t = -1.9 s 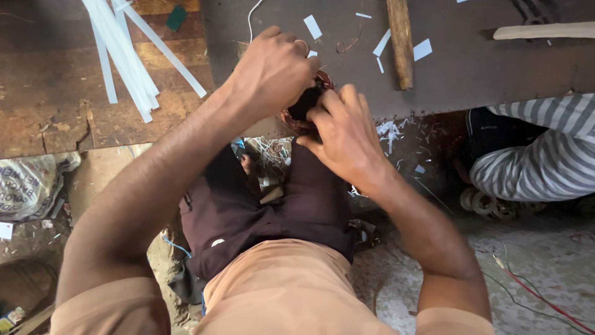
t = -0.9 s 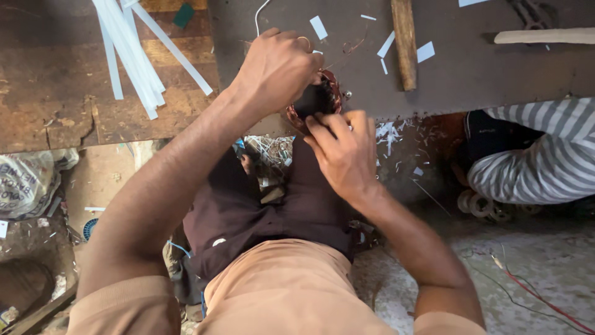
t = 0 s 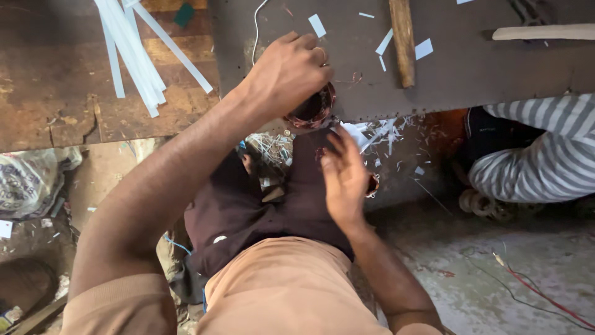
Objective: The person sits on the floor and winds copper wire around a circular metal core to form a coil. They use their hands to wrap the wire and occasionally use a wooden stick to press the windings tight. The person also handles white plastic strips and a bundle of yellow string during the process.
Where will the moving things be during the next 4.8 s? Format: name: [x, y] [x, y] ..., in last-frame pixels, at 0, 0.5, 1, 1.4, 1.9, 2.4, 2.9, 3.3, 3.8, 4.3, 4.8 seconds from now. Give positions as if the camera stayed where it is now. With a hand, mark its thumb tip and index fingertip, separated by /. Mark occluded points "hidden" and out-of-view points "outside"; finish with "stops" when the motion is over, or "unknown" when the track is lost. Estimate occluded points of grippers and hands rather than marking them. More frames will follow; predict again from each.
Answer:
dark copper-wound stator: [310, 102] [304, 95] [301, 90] [299, 91] [301, 89] [300, 91] [300, 94] [300, 91] [297, 89] [440, 165] [405, 182]
left hand: [310, 82]/[317, 74] [292, 71]/[296, 64] [285, 70]/[294, 63] [285, 64]/[289, 60] [288, 68]/[295, 58] [279, 75]/[298, 54] [288, 70]/[290, 64] [284, 71]/[284, 68] [287, 54]/[286, 41] [283, 108]/[288, 104] [311, 110]/[307, 110]
right hand: [328, 158]/[341, 129] [380, 109]/[352, 90] [297, 136]/[306, 108] [295, 132]/[297, 109] [297, 138]/[297, 109] [297, 132]/[297, 107] [298, 132]/[298, 109] [297, 131]/[296, 108] [293, 130]/[292, 105] [415, 200]/[442, 173] [404, 191]/[411, 191]

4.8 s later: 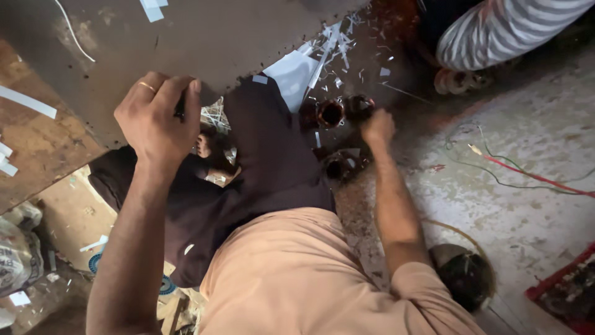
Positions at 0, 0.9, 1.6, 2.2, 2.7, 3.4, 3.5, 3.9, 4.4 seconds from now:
dark copper-wound stator: [360, 108] [338, 100] [338, 99] [340, 102] [339, 102] [336, 113] [337, 113] [331, 123] [331, 123]
left hand: [191, 85]/[187, 87] [193, 70]/[195, 71] [194, 68]/[196, 66] [190, 82]/[189, 76] [191, 80]/[190, 76] [198, 77]/[194, 76] [198, 76]/[194, 76] [196, 77]/[190, 77] [192, 76]/[186, 73]
right hand: [366, 117]/[373, 113] [328, 107]/[336, 104] [328, 111]/[334, 104] [324, 112]/[333, 107] [328, 108]/[334, 106] [327, 112]/[332, 106] [327, 113]/[331, 107] [387, 40]/[388, 38] unknown

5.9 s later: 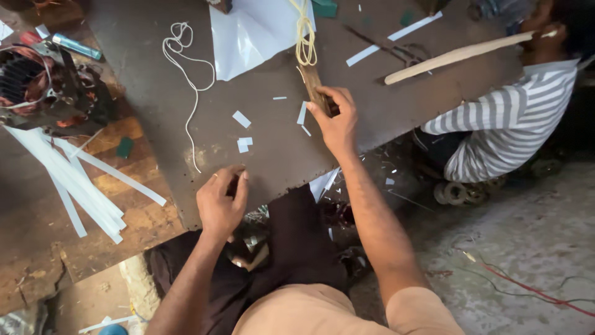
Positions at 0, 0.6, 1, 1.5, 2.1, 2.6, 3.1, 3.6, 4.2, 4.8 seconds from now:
left hand: [244, 173]/[241, 166] [240, 175]/[238, 169] [240, 175]/[238, 169] [242, 176]/[239, 172] [243, 166]/[240, 162] [244, 162]/[240, 157] [237, 168]/[234, 161] [122, 242]/[89, 236] [136, 244]/[118, 231] [193, 242]/[191, 234]
right hand: [308, 105]/[318, 90] [309, 100]/[315, 89] [311, 99]/[314, 90] [310, 100]/[314, 91] [300, 120]/[304, 112] [484, 230]/[475, 235] [288, 229]/[288, 220] [262, 191]/[263, 188] [260, 191]/[261, 189] [246, 215]/[241, 199]

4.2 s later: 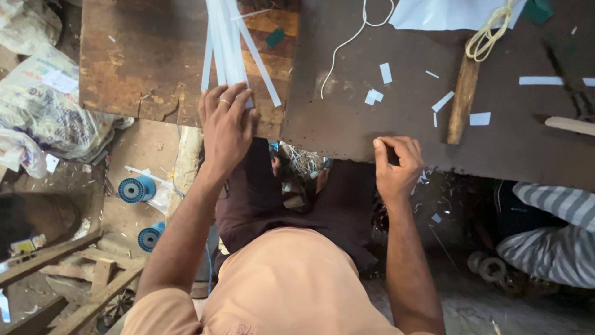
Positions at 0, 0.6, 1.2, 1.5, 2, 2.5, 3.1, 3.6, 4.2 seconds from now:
white plastic strip: hidden [281, 106] [408, 140] [397, 132] [384, 148] [322, 130] [323, 133] [413, 88] [424, 106]
left hand: [252, 113]/[247, 92] [310, 143]/[316, 134] [332, 169]/[333, 166] [307, 139]/[307, 142] [336, 142]/[323, 155] [320, 123]/[301, 77] [321, 115]/[306, 66] [340, 127]/[339, 102] [332, 125]/[332, 116]
right hand: [378, 141]/[381, 141] [359, 152]/[366, 136] [451, 126]/[453, 121] [470, 129]/[484, 121] [351, 161]/[363, 146] [354, 181]/[356, 169] [365, 179]/[362, 174] [416, 139]/[425, 124] [428, 156]/[434, 144]

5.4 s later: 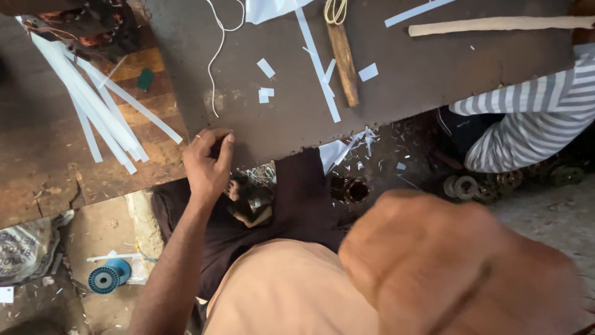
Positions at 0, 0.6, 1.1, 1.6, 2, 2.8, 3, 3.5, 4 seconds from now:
left hand: [230, 137]/[228, 133] [232, 137]/[231, 133] [231, 137]/[230, 133] [230, 135]/[228, 131] [230, 133]/[229, 130] [234, 123]/[231, 118] stops
right hand: outside/[458, 329] [268, 227]/[269, 217] [329, 321]/[289, 306] [306, 263]/[276, 236] [310, 163]/[309, 155] [377, 6]/[379, 9] outside outside outside

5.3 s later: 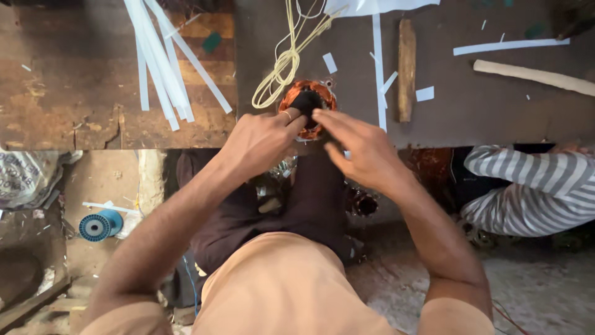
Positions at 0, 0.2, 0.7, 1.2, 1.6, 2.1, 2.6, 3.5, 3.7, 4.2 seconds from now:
left hand: [296, 146]/[298, 121] [292, 142]/[296, 123] [300, 140]/[297, 124] [301, 143]/[296, 125] [288, 145]/[289, 124] [291, 137]/[293, 122] [290, 140]/[291, 124] [297, 135]/[298, 122] [296, 138]/[296, 123] [286, 132]/[291, 119]
right hand: [329, 145]/[322, 117] [310, 146]/[313, 120] [306, 137]/[314, 123] [314, 148]/[311, 124] [313, 146]/[308, 123] [299, 140]/[308, 125] [307, 147]/[305, 120] [304, 136]/[314, 122] [305, 140]/[311, 121] [322, 141]/[307, 120]

